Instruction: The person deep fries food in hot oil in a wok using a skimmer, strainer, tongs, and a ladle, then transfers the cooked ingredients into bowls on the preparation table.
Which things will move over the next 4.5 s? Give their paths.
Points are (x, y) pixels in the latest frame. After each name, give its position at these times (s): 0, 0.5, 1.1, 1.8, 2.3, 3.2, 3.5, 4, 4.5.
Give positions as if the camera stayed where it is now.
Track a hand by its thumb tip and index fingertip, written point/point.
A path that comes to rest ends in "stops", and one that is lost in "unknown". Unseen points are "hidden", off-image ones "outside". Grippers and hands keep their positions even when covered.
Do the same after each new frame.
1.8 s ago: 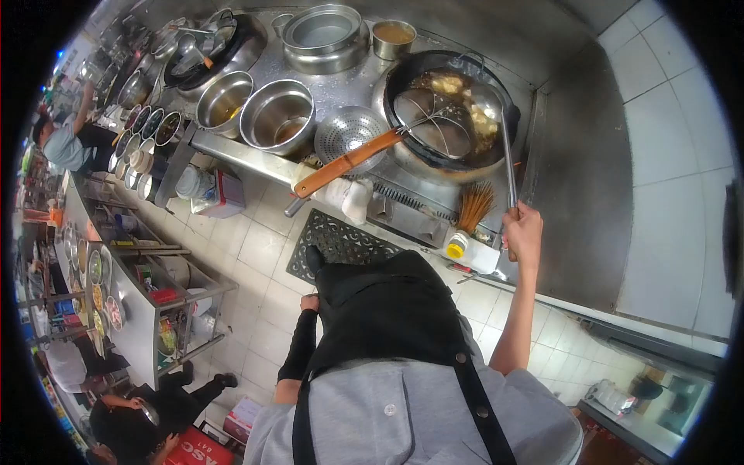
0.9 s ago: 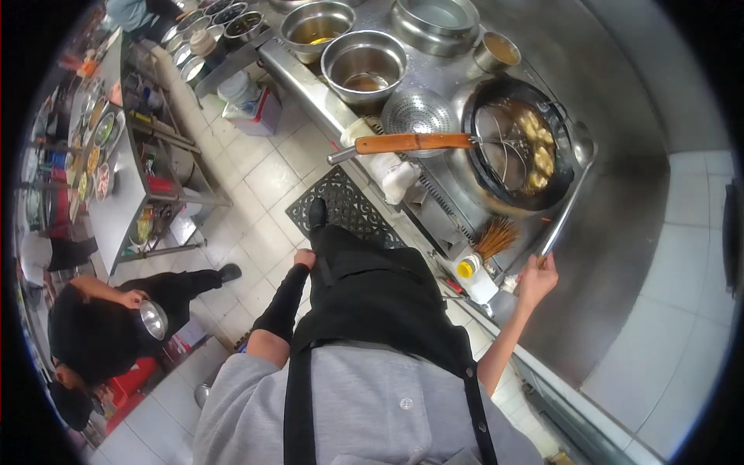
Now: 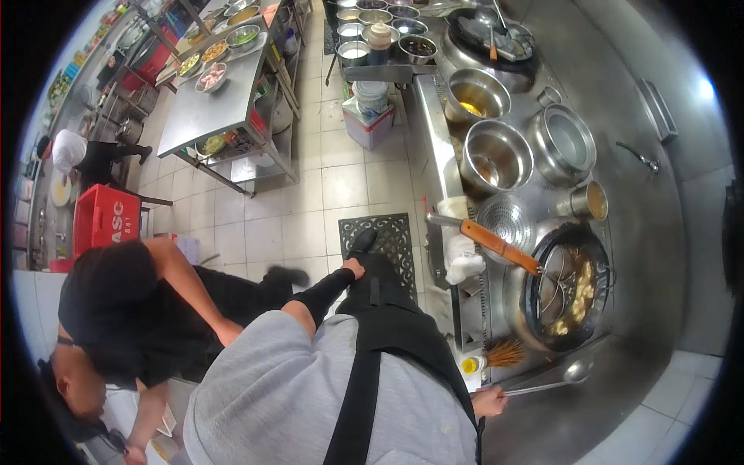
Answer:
long steel ladle: (542, 386) hidden hidden (491, 373) stops
left hand: (360, 267)/(355, 268) (367, 241)/(362, 239) (335, 220)/(327, 222) (338, 201)/(333, 201) (349, 215)/(343, 213) unknown
right hand: (500, 388)/(497, 388) (474, 362)/(474, 362) (443, 329)/(444, 327) (354, 304)/(353, 303) (352, 304)/(353, 308) (360, 296)/(364, 298) (353, 296)/(359, 298) (370, 296)/(370, 297) (374, 296)/(374, 295)

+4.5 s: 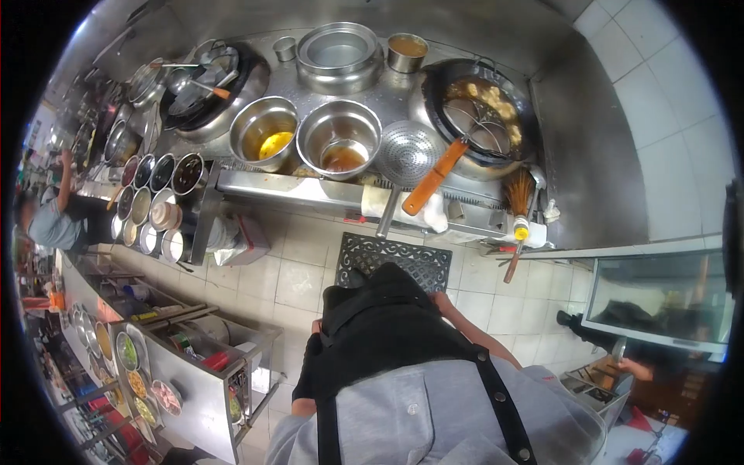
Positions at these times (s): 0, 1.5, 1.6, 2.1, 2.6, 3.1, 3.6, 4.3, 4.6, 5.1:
long steel ladle: (531, 212) (531, 212) (531, 212) (554, 208) (544, 173) (546, 144) (535, 136) (520, 115) (541, 132) (542, 147)
right hand: (427, 299)/(425, 299) (495, 295)/(507, 288) (503, 282)/(514, 275) (536, 254)/(537, 262) (553, 218)/(553, 219) (556, 182)/(554, 186) (543, 169)/(541, 173) (546, 154)/(546, 158) (560, 184)/(561, 182) (558, 192)/(558, 191)

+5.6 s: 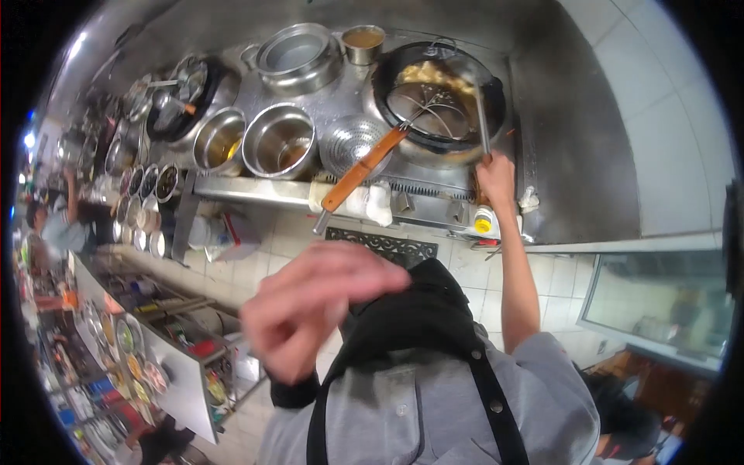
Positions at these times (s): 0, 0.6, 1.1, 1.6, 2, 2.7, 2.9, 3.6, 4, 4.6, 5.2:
long steel ladle: (482, 120) (503, 145) (514, 147) (511, 146) (508, 153) (518, 165) (514, 156) (450, 91) (468, 101) (496, 118) (518, 150)
left hand: (342, 296)/(380, 277) (306, 439)/(347, 449) (441, 446)/(454, 445) (594, 403)/(580, 404) outside/(591, 448) (324, 292)/(327, 286) (323, 244)/(309, 224) (356, 203)/(354, 174) (347, 209)/(347, 180) (330, 222)/(324, 208) (323, 225)/(317, 225)
right hand: (484, 164)/(486, 161) (490, 221)/(493, 220) (495, 219)/(497, 218) (493, 217)/(495, 217) (490, 225)/(491, 224) (497, 236)/(500, 238) (494, 232)/(497, 232) (486, 132)/(487, 137) (477, 132)/(477, 139) (506, 166)/(510, 167) (506, 206)/(506, 211)

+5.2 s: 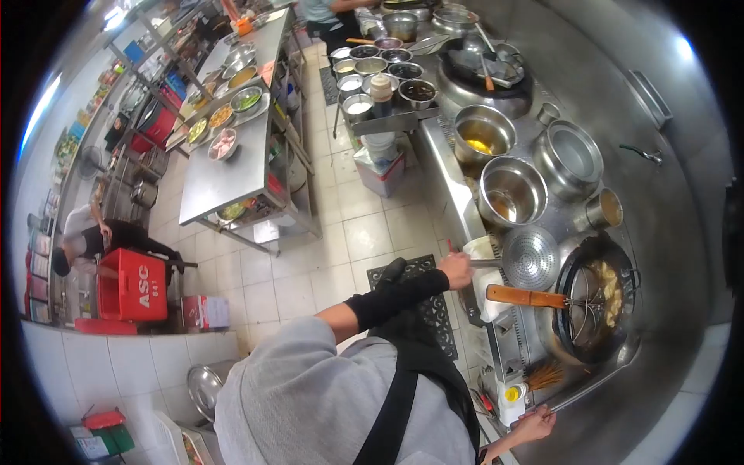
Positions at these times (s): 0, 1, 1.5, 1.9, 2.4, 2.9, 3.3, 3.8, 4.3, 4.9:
long steel ladle: (587, 389) (588, 393) (591, 396) (600, 386) (605, 367) (615, 334) (621, 318) (626, 303) (622, 356) (606, 375)
perforated steel skimmer: (528, 258) (575, 203) (577, 220) (592, 197) (616, 228) (626, 248) (627, 260) (632, 263) (631, 308) (639, 317)
left hand: (473, 273)/(468, 265) (551, 242)/(545, 231) (557, 224)/(550, 216) (549, 215)/(543, 214) (574, 242)/(575, 240) (595, 271)/(597, 255) (600, 285)/(598, 275) (622, 283)/(621, 285) (605, 318)/(603, 321) (583, 350)/(581, 348)
right hand: (547, 406)/(543, 408) (536, 415)/(536, 414) (540, 414)/(545, 414) (552, 403)/(552, 402) (573, 366)/(570, 367) (594, 330)/(587, 326) (605, 314)/(603, 313) (613, 315)/(610, 317) (578, 381)/(575, 382) (572, 392)/(566, 389)

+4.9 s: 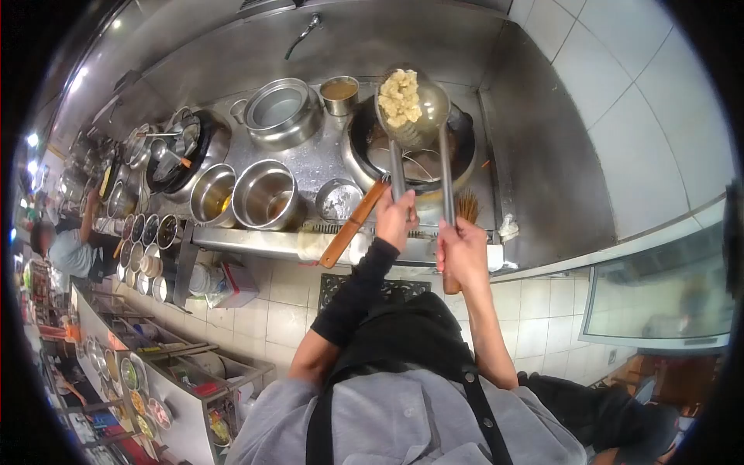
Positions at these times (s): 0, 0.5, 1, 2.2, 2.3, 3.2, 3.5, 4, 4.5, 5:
long steel ladle: (446, 174) (402, 196) (415, 159) (391, 167) (394, 164) (344, 178) (283, 191) (143, 261) (98, 316) (87, 329)
perforated steel skimmer: (407, 112) (353, 156) (351, 140) (345, 123) (346, 125) (298, 185) (262, 218) hidden hidden hidden
left hand: (412, 193)/(408, 195) (346, 206)/(362, 203) (360, 176)/(368, 178) (360, 201)/(358, 195) (357, 200)/(358, 193) (295, 248)/(306, 241) (313, 266)/(319, 265) (243, 307)/(246, 300) (214, 379)/(221, 376) (183, 388)/(188, 384)
right hand: (444, 223)/(440, 228) (424, 224)/(408, 226) (430, 223)/(436, 212) (422, 197)/(405, 200) (427, 195)/(410, 199) (394, 209)/(372, 214) (337, 219)/(312, 228) (169, 260)/(160, 275) (105, 302)/(106, 313) (92, 319)/(94, 327)

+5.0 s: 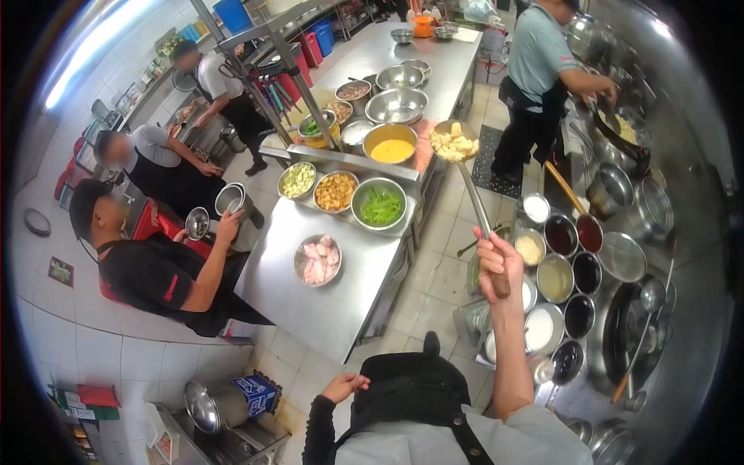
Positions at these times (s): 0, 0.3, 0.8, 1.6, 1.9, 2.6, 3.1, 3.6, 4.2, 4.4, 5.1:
long steel ladle: (474, 198) (463, 168) (460, 134) (479, 121) (482, 122) (488, 124) (446, 101) (424, 119) (542, 308) (586, 407) hidden
wide steel mixing bowl: (396, 107) (396, 107) (396, 107) (396, 107) (398, 107) (399, 87) (394, 108) (394, 108) (394, 108) hidden hidden
left hand: (362, 378)/(368, 382) (360, 358)/(366, 365) (370, 304)/(378, 305) (395, 148)/(397, 155) (376, 118)/(373, 125) (389, 97)/(390, 94) (367, 121)/(358, 114) (343, 259)/(355, 256) (379, 378)/(395, 389) (428, 446)/(446, 462) unknown
right hand: (496, 233)/(479, 230) (482, 196)/(467, 194) (479, 166)/(465, 166) (500, 149)/(488, 149) (505, 149)/(492, 149) (508, 152)/(495, 151) (465, 118)/(456, 122) (427, 153)/(424, 154) (524, 365)/(525, 364) (540, 448)/(541, 450) outside

